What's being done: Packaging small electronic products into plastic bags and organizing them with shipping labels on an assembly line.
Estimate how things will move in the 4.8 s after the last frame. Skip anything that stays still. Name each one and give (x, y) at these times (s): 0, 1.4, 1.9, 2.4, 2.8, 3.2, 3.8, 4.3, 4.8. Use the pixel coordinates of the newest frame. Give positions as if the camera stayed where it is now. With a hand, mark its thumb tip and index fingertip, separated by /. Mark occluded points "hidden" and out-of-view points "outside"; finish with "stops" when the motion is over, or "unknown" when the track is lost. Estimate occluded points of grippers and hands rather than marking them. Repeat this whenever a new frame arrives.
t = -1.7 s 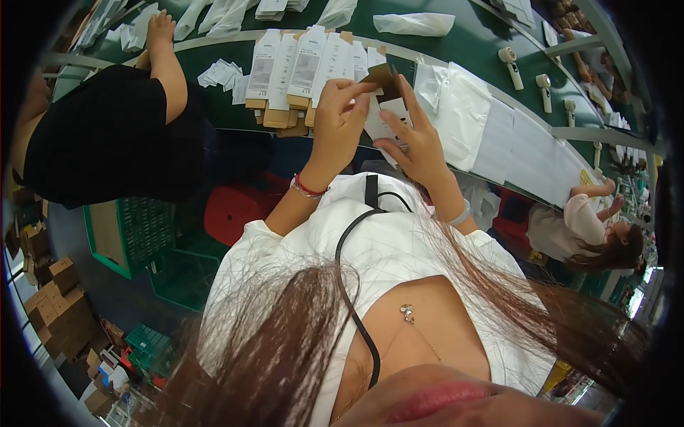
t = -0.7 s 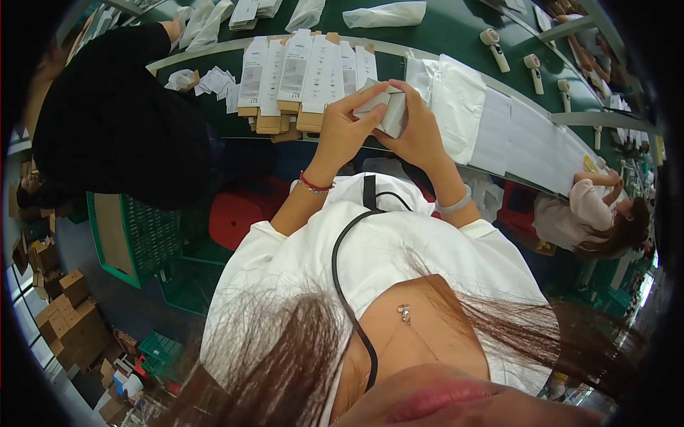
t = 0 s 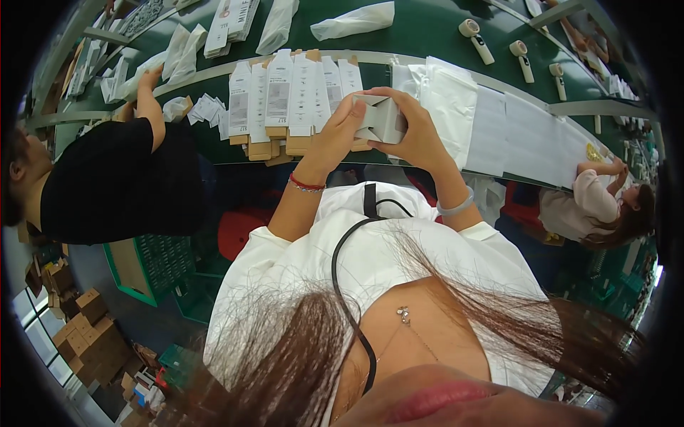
white mini fan box: (378, 118) (433, 43) outside stops
cream handheld mini fan: (477, 41) (477, 41) (450, 31) (481, 94) (474, 158) (454, 158) (475, 135) (459, 106) (468, 75)
translucent white plastic bag: hidden hidden hidden hidden (451, 111) (450, 108) (454, 97) (455, 99) (467, 73)
left hand: (367, 108)/(373, 99) (413, 32)/(416, 32) (388, 134)/(391, 134) (428, 165)/(433, 156) (434, 159)/(434, 159) (435, 140)/(435, 140) (453, 143)/(454, 142) (465, 144)/(467, 144) (442, 154)/(444, 151)
right hand: (373, 143)/(373, 95) (414, 70)/(420, 30) (442, 47)/(448, 30) (469, 114)/(468, 111) (450, 179)/(455, 169) (437, 190)/(449, 165) (483, 159)/(477, 140) (458, 144)/(460, 124) (465, 102)/(461, 94)

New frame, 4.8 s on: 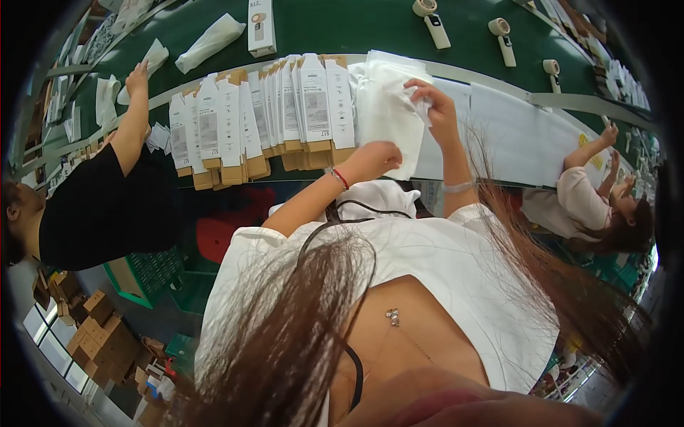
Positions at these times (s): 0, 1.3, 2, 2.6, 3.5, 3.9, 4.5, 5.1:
cream handheld mini fan: (406, 96) (238, 33) stops
cream handheld mini fan: (432, 21) (398, 157) (389, 171) (404, 22) (302, 27) stops
cream handheld mini fan: (502, 42) (502, 42) (502, 42) (502, 42) (429, 129) (396, 170) (399, 134) (364, 136)
translucent white plastic bag: (404, 94) (238, 33) stops
translucent white plastic bag: hidden (393, 106) (382, 157) (403, 22) (302, 27) stops
translucent white plastic bag: hidden hidden hidden (392, 115) (387, 105) (387, 111) (393, 96) (350, 126)
left hand: (394, 167)/(395, 164) (387, 132)/(390, 134) (417, 196)/(418, 197) (383, 169)/(382, 169) (387, 149)/(388, 150) (373, 141)/(375, 144) (407, 173)/(407, 173) (400, 147)/(402, 148)
right hand: (418, 110)/(412, 104) (406, 189)/(405, 167) (402, 175)/(404, 154) (412, 57)/(402, 37) (418, 175)/(413, 152) (402, 196)/(405, 170) (387, 181)/(409, 130) (393, 181)/(393, 127)

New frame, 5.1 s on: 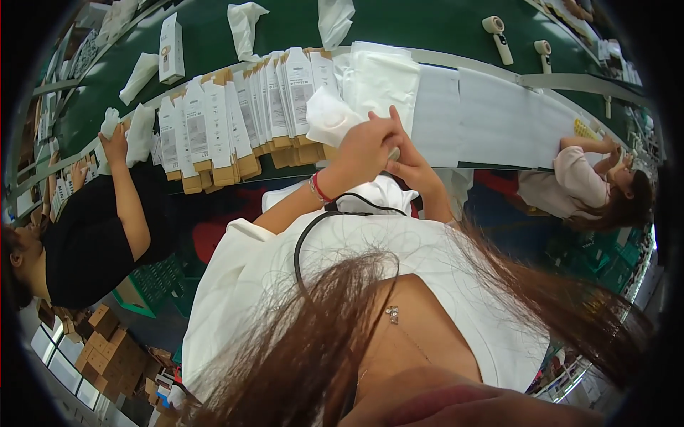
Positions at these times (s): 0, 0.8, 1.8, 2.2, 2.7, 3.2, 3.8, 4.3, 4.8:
cream handheld mini fan: (351, 128) (368, 103) (374, 15) stops
cream handheld mini fan: (497, 39) (497, 39) (477, 34) (447, 51) (389, 144) (395, 166) (388, 133) (406, 52) (413, 18)
translucent white plastic bag: (338, 120) (359, 97) (374, 15) stops
translucent white plastic bag: hidden hidden (380, 105) (381, 105) (382, 98) (379, 104) (385, 123) (399, 51) (408, 16)
left hand: (389, 136)/(390, 137) (415, 129)/(411, 128) (372, 158)/(372, 156) (376, 138)/(375, 137) (366, 121)/(370, 121) (378, 143)/(378, 146) (392, 161)/(392, 163) (371, 153)/(372, 151) (366, 161)/(363, 159)
right hand: (384, 172)/(380, 117) (386, 142)/(388, 84) (481, 44)/(489, 36) (447, 76)/(444, 66) (405, 172)/(400, 148) (396, 173)/(388, 137) (392, 146)/(402, 117) (413, 75)/(402, 68) (437, 66)/(421, 48)

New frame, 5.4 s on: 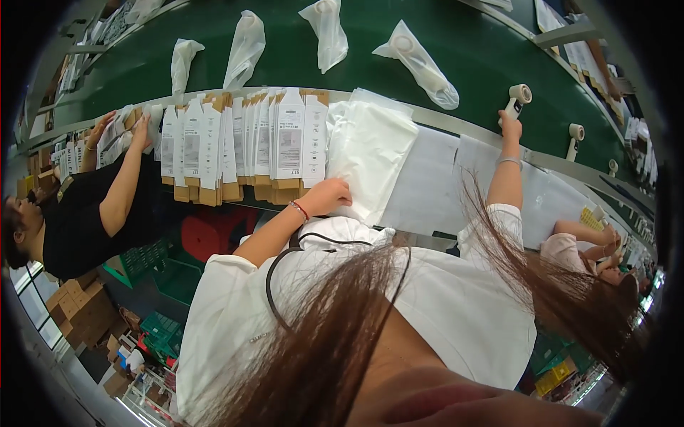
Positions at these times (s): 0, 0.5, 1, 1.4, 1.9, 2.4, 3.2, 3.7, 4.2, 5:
cream handheld mini fan: (515, 106) (355, 211) (335, 219) (329, 221) (311, 258) (345, 218) (404, 70) (389, 78) stops
translucent white plastic bag: (371, 158) (372, 148) (366, 155) (363, 162) (344, 167) (363, 191) (420, 64) (391, 74) stops
translucent white plastic bag: hidden hidden hidden hidden hidden hidden (407, 56) (405, 48) (380, 148) (370, 155)
white mini fan box: hidden hidden hidden hidden (295, 147) (295, 147) (295, 147) (305, 144) (306, 141) (225, 214)
left hand: (347, 204)/(347, 205) (354, 180)/(357, 180) (341, 167)/(343, 166) (340, 165)/(343, 170) (348, 197)/(351, 195) (370, 230)/(372, 230) (329, 182)/(331, 178) (297, 157)/(286, 152) (295, 154)/(287, 152) (196, 193)/(226, 171)
right hand: (499, 111)/(503, 118) (370, 225)/(373, 203) (360, 233)/(365, 211) (357, 231)/(362, 206) (354, 228)/(361, 197) (362, 208)/(360, 194) (416, 96)/(411, 77) (374, 98)/(382, 77) (353, 202)/(360, 182) (263, 215)/(237, 177)

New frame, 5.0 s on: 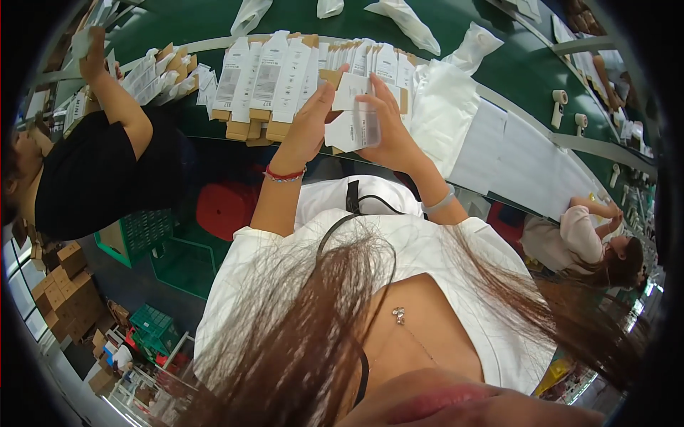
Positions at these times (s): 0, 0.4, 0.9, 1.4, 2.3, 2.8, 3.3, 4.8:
white mini fan box: (358, 112) (334, 124) (316, 145) (307, 133) (344, 140) (444, 122) (497, 73) (492, 56)
white mini fan box: hidden hidden hidden hidden hidden (384, 79) (386, 97) (395, 108)
left hand: (326, 83)/(353, 79) (319, 102)/(330, 96) (322, 121)/(325, 93) (315, 113)/(313, 92) (351, 124)/(356, 101) (426, 101)/(426, 102) (385, 97)/(366, 82) (363, 87)/(377, 89)
right hand: (358, 147)/(361, 89) (343, 153)/(344, 89) (335, 148)/(343, 88) (333, 140)/(322, 105) (353, 161)/(374, 113) (416, 143)/(435, 99) (457, 81)/(464, 52) (392, 143)/(392, 89)

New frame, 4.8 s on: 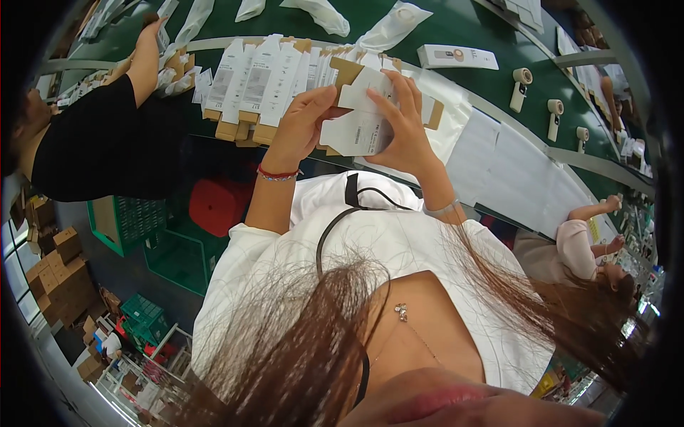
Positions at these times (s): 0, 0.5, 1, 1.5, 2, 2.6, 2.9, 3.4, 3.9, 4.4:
white mini fan box: (366, 113) (366, 115) (378, 126) (386, 117) (392, 110) (391, 105) (398, 116) (411, 93) (416, 103) (426, 102)
left hand: (330, 92)/(347, 94) (339, 92)/(345, 84) (368, 95)/(374, 79) (380, 97)/(383, 81) (388, 95)/(396, 86) (377, 96)/(389, 69) (386, 98)/(399, 80) (414, 98)/(407, 63) (420, 108)/(423, 83) (434, 95)/(438, 84)
right hand: (365, 147)/(359, 94) (360, 147)/(367, 88) (372, 137)/(375, 93) (375, 143)/(381, 110) (365, 128)/(388, 91) (370, 135)/(396, 99) (376, 133)/(394, 108) (384, 118)/(432, 86) (398, 123)/(430, 81) (413, 126)/(445, 80)

